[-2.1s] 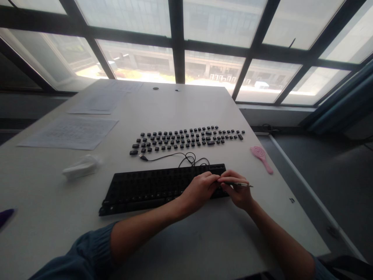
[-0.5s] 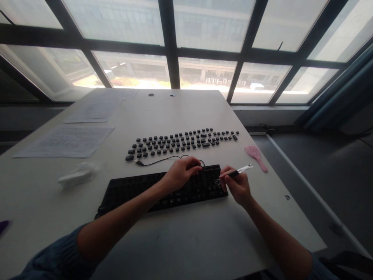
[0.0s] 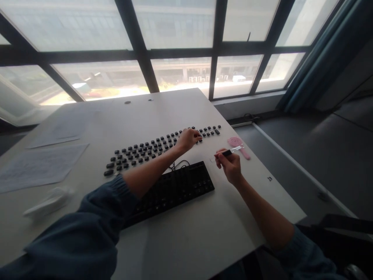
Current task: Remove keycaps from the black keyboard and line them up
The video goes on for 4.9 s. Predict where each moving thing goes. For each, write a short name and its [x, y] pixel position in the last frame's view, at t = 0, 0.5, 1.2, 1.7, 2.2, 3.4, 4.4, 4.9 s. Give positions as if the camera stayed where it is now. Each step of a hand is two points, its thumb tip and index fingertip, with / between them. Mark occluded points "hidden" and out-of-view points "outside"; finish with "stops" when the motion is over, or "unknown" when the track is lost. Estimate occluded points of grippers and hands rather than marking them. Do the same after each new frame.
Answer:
keycap puller: [227, 153] [227, 152] [219, 157] [199, 165] [103, 209] [107, 204] [110, 201] [109, 202]
wide black keycap: [77, 246] [77, 246] [77, 246] [77, 246] [77, 246] [83, 240] [105, 184] [92, 189]
left hand: [202, 138]/[201, 138] [206, 140]/[205, 139] [144, 151]/[146, 149] [87, 209]/[96, 204] [69, 247]/[80, 235] [81, 237]/[88, 232] [105, 185]/[110, 181] [78, 202]/[85, 196]
right hand: [219, 155]/[216, 157] [219, 154]/[215, 157] [212, 160]/[211, 161] [190, 170]/[194, 165] [93, 217]/[98, 215] [98, 207]/[104, 210] stops

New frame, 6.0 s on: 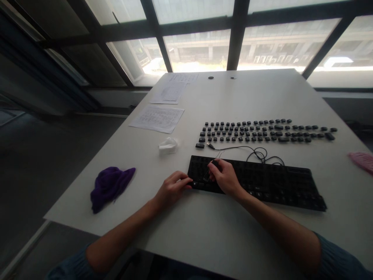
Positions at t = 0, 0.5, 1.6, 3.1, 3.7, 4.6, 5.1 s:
keycap puller: [214, 164] [216, 164] [231, 146] [263, 174] [248, 185] stops
black keyboard: [254, 182] [254, 182] [253, 185] [270, 210] stops
black USB cable: [249, 148] [249, 148] [251, 149] [269, 179] stops
black keycap: [191, 183] [192, 154] [199, 152] stops
black keycap: hidden hidden hidden [205, 210] [201, 212] [207, 152] [208, 155]
left hand: [189, 185]/[192, 180] [195, 156]/[195, 151] [191, 161]/[193, 156] [209, 214]/[211, 205] [204, 214]/[206, 210] [210, 153]/[209, 150] [211, 157]/[209, 148]
right hand: [208, 163]/[209, 168] [209, 163]/[210, 167] [227, 149]/[224, 148] [257, 176]/[255, 177] [244, 187]/[242, 189] stops

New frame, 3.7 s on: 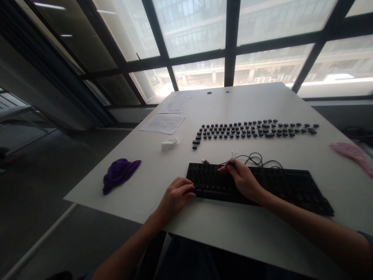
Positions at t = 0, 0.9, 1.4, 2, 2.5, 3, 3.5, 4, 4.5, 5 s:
black keycap: [192, 191] [201, 146] stops
black keycap: hidden hidden hidden [196, 184] [197, 185] [197, 182] [201, 140] stops
left hand: [194, 193]/[196, 189] [204, 148]/[203, 145] [203, 148]/[202, 141] [199, 191]/[203, 185] [198, 185]/[202, 184] [196, 183]/[199, 182] [204, 140]/[205, 139] stops

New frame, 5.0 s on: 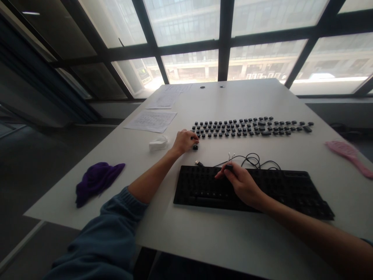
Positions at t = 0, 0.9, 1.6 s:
left hand: [198, 141]/[198, 140] [198, 137]/[197, 134] [195, 207]/[197, 193]

